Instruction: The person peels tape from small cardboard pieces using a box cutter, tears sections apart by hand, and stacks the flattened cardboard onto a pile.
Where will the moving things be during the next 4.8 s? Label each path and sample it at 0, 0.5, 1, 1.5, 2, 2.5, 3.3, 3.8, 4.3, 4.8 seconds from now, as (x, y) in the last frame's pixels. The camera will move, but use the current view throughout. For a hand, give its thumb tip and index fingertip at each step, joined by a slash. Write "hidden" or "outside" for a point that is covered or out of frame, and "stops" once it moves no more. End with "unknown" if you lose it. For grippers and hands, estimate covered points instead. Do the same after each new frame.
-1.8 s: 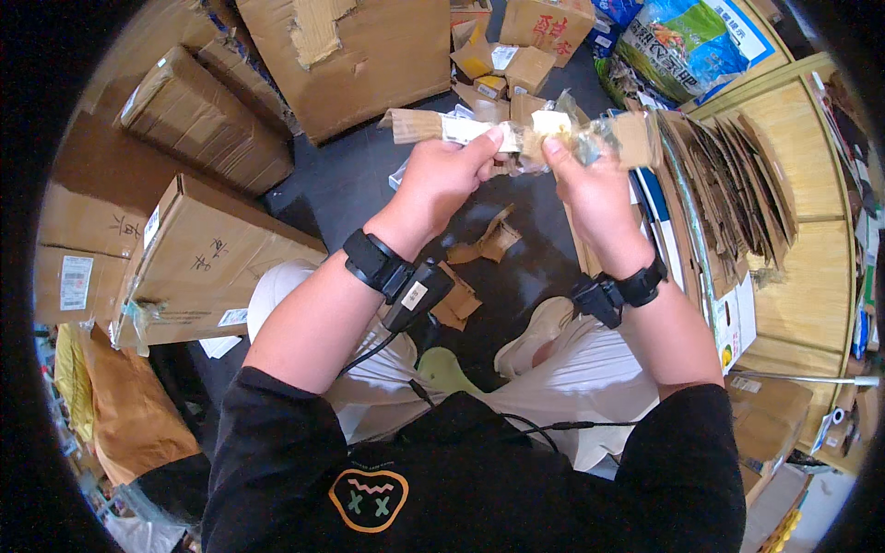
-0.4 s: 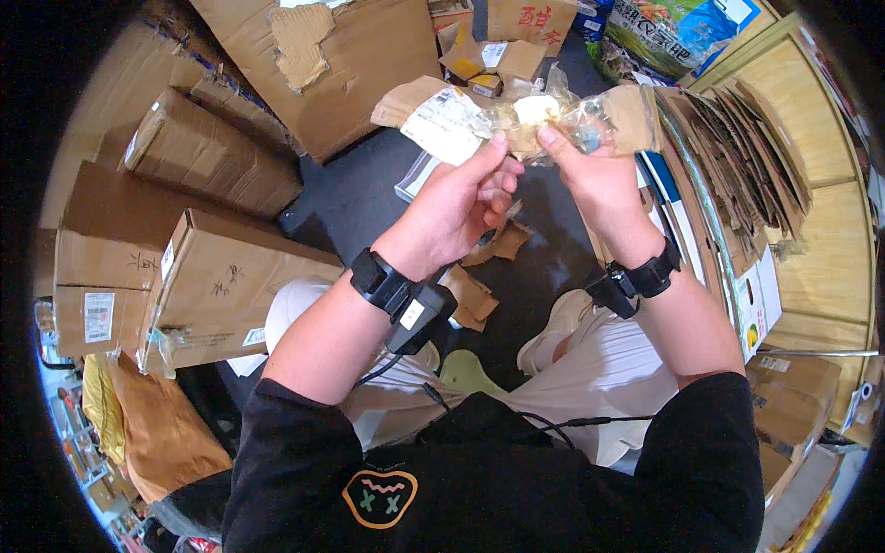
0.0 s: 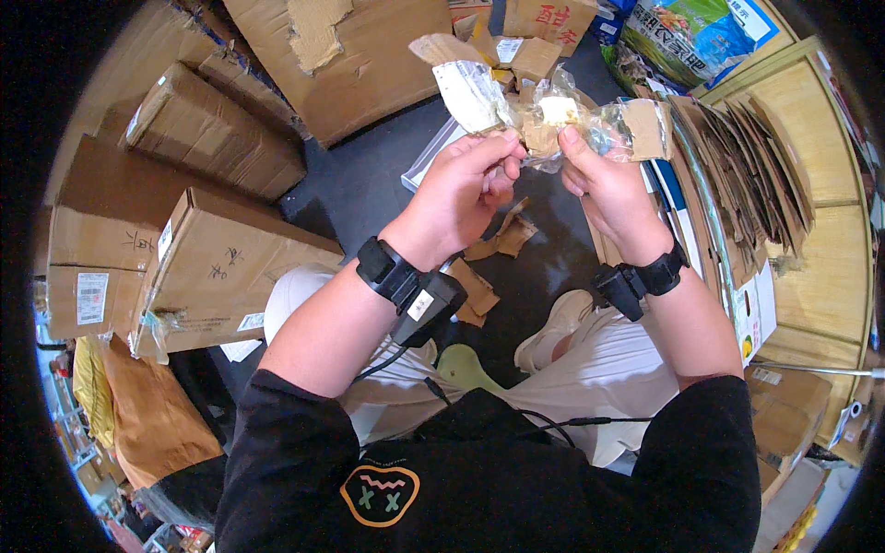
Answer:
blue box cutter: (599, 141) (616, 124) (611, 133) (645, 117) (638, 124) (655, 129) (654, 130) (577, 133) (564, 151) (570, 164)
cardboard piece with white shipping label: (465, 83) (461, 89) (464, 136) (519, 108) (492, 120) (501, 102) (437, 102) (506, 106) (522, 139) (498, 141)
crumpled clear packing tape: (567, 120) (573, 113) (585, 126) (609, 118) (613, 117) (623, 103) (522, 82) (539, 173) (541, 192) (551, 203)
left hand: (512, 133)/(519, 154) (509, 147)/(502, 164) (553, 192)/(544, 181) (543, 193)/(534, 191) (530, 160)/(531, 181) (492, 138)/(515, 156) (409, 83)/(403, 67) (492, 142)/(503, 128) (511, 152)/(517, 137) (486, 129)/(478, 129)
right hand: (566, 130)/(559, 126) (589, 113)/(587, 117) (575, 120)/(567, 118) (615, 103)/(612, 109) (608, 104)/(613, 98) (613, 114)/(622, 109) (627, 134)/(636, 100) (531, 143)/(557, 128) (535, 155)/(547, 150) (536, 177)/(550, 172)

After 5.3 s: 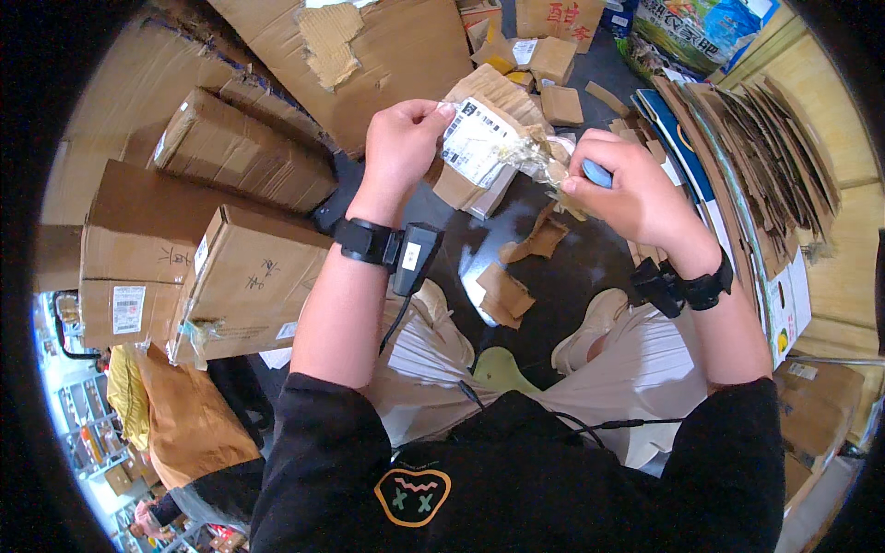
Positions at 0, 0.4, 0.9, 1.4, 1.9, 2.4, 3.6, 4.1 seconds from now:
blue box cutter: (596, 173) (643, 157) (640, 152) (614, 150) (580, 148) hidden hidden hidden
cardboard piece with white shipping label: (478, 138) (389, 104) (434, 101) (456, 122) (532, 160) (438, 205) (454, 268) (461, 256)
crumpled clear packing tape: (550, 163) (598, 131) (614, 159) (592, 159) hidden hidden (571, 167) (571, 167)
small folded brown cardboard piece: (505, 296) (505, 296) (505, 296) (505, 296) (505, 296) (505, 296) (506, 254) (478, 252)
left hand: (449, 108)/(448, 118) (347, 92)/(357, 97) (392, 84)/(405, 83) (426, 101)/(429, 86) (502, 156)/(501, 124) (426, 201)/(414, 188) (442, 261)/(438, 256) (462, 252)/(464, 250)
right hand: (572, 184)/(586, 179) (619, 159)/(632, 154) (635, 158)/(638, 129) (640, 160)/(644, 158) (541, 162)/(545, 149) (499, 130)/(504, 135) (520, 272)/(519, 265) (494, 285)/(489, 281)

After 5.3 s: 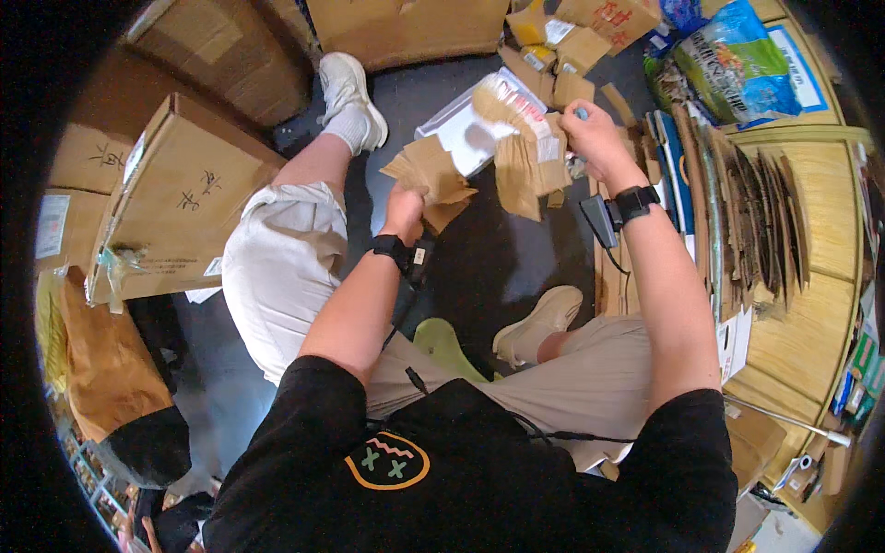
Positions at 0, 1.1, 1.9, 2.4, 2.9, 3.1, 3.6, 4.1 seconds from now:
blue box cutter: (581, 113) (556, 141) (641, 152) (685, 168) (656, 111) (616, 70) (646, 127) (646, 163)
cardboard piece with white shipping label: (429, 177) (457, 148) (453, 106) hidden hidden hidden (520, 18) (557, 51)
long torn brown cardboard piece: (526, 155) (502, 166) (542, 154) (652, 127) (614, 82) (565, 35) (615, 60) (652, 106)
white tape strip with red print: (523, 108) (502, 118) (521, 79) (556, 13) outside outside outside (630, 20)
left hand: (430, 184)/(429, 167) (502, 183)/(506, 159) (520, 171)/(517, 119) (540, 79)/(565, 79) (504, 91)/(523, 54) (496, 18)/(498, 28) (576, 55)/(575, 37) (611, 120)/(609, 87)
right hand: (560, 121)/(561, 123) (538, 137)/(542, 118) (583, 146)/(616, 119) (650, 165)/(655, 146) (616, 118)/(633, 82) (575, 84)/(598, 62) (610, 102)/(623, 124) (630, 130)/(642, 108)

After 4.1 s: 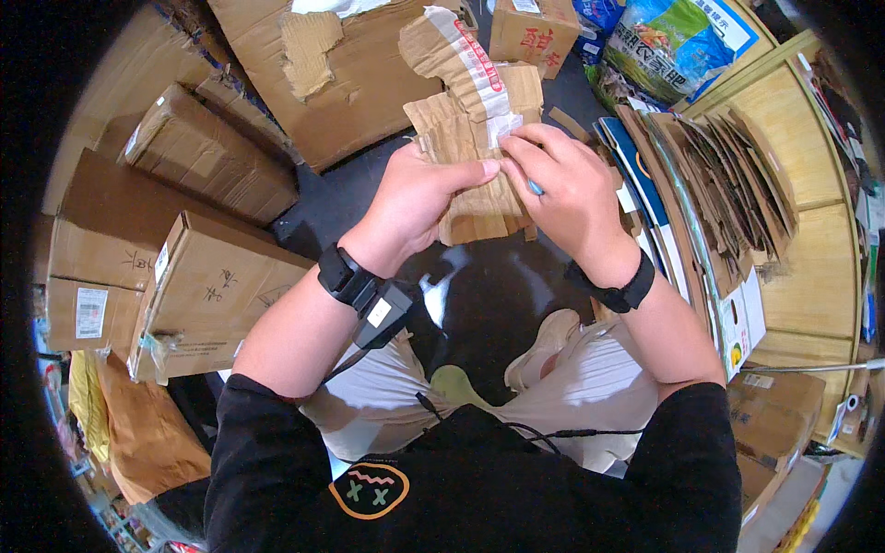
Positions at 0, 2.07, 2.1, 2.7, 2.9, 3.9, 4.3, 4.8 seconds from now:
blue box cutter: (534, 187) (541, 169) (539, 168) (565, 162) (627, 133) (607, 172) (546, 200) (525, 169)
cardboard piece with white shipping label: (436, 127) (450, 127) (451, 128) (468, 142) (459, 155) hidden hidden hidden
long torn brown cardboard piece: (484, 152) (486, 160) (487, 160) (485, 189) (471, 192) (475, 217) (493, 204) (485, 178)
white tape strip with red print: (480, 72) (510, 90) (513, 90) (517, 126) (603, 97) (551, 150) (512, 151) (516, 153)
left hand: (492, 165)/(491, 135) (495, 175)/(491, 146) (496, 177)/(493, 147) (464, 186)/(463, 157) (446, 198)/(450, 168) (472, 188)/(475, 190) (493, 174)/(502, 166) (486, 198)/(481, 165)
right hand: (513, 164)/(512, 144) (498, 173)/(518, 155) (497, 175)/(518, 156) (552, 161)/(562, 157) (599, 139)/(607, 136) (568, 165)/(560, 155) (527, 210)/(505, 188) (507, 175)/(502, 167)

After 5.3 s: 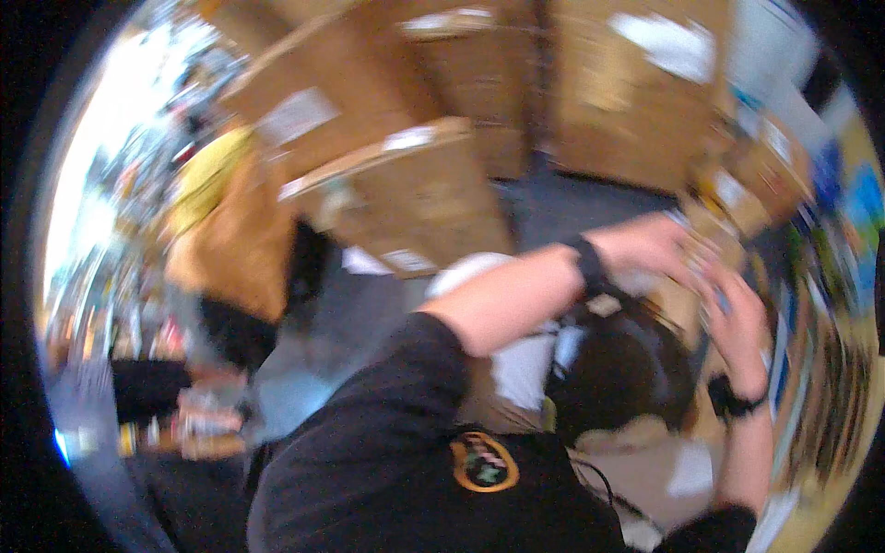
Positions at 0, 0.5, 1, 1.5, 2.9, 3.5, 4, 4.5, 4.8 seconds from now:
blue box cutter: (722, 301) (783, 308) (803, 329) hidden hidden hidden hidden hidden hidden
long torn brown cardboard piece: (696, 263) (699, 314) (700, 280) (730, 275) (799, 329) (796, 320) (791, 311) (788, 297) (784, 294)
left hand: (707, 291)/(710, 273) (699, 315)/(692, 306) (698, 281)/(696, 272) (706, 274)/(713, 252) (776, 310)/(782, 293) (769, 316)/(784, 297) (789, 295)/(786, 308) (780, 273)/(786, 261) (773, 262)/(781, 240)
right hand: (718, 288)/(721, 270) (774, 295)/(780, 294) (794, 320)/(789, 314) (737, 281)/(734, 287) (776, 381)/(775, 388) (769, 364)/(760, 375) (766, 360)/(762, 366) (769, 356)/(766, 364) (773, 359)/(772, 363)

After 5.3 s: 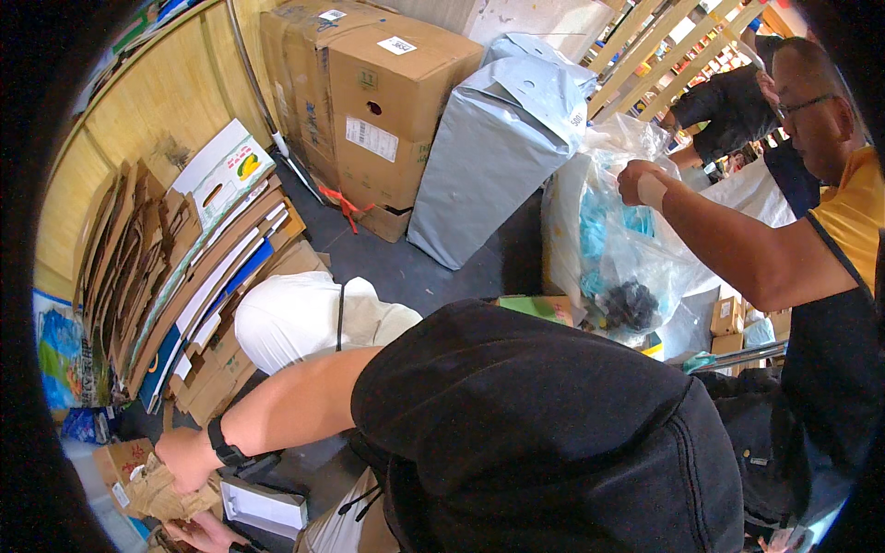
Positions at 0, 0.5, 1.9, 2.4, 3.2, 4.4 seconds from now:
blue box cutter: hidden hidden (199, 502) (212, 518) hidden hidden
long torn brown cardboard piece: (170, 495) (184, 509) (213, 545) outside (218, 546) outside
flattened cardboard box with small white sticker: (91, 241) (91, 241) (91, 241) (91, 241) (88, 233) (106, 428)
left hand: (178, 504)/(165, 502) (176, 522)/(175, 499) outside outside outside outside
right hand: (184, 485)/(185, 468) (200, 496)/(199, 482) (212, 528)/(209, 525) (225, 538)/(222, 526) (106, 207)/(108, 200) unknown

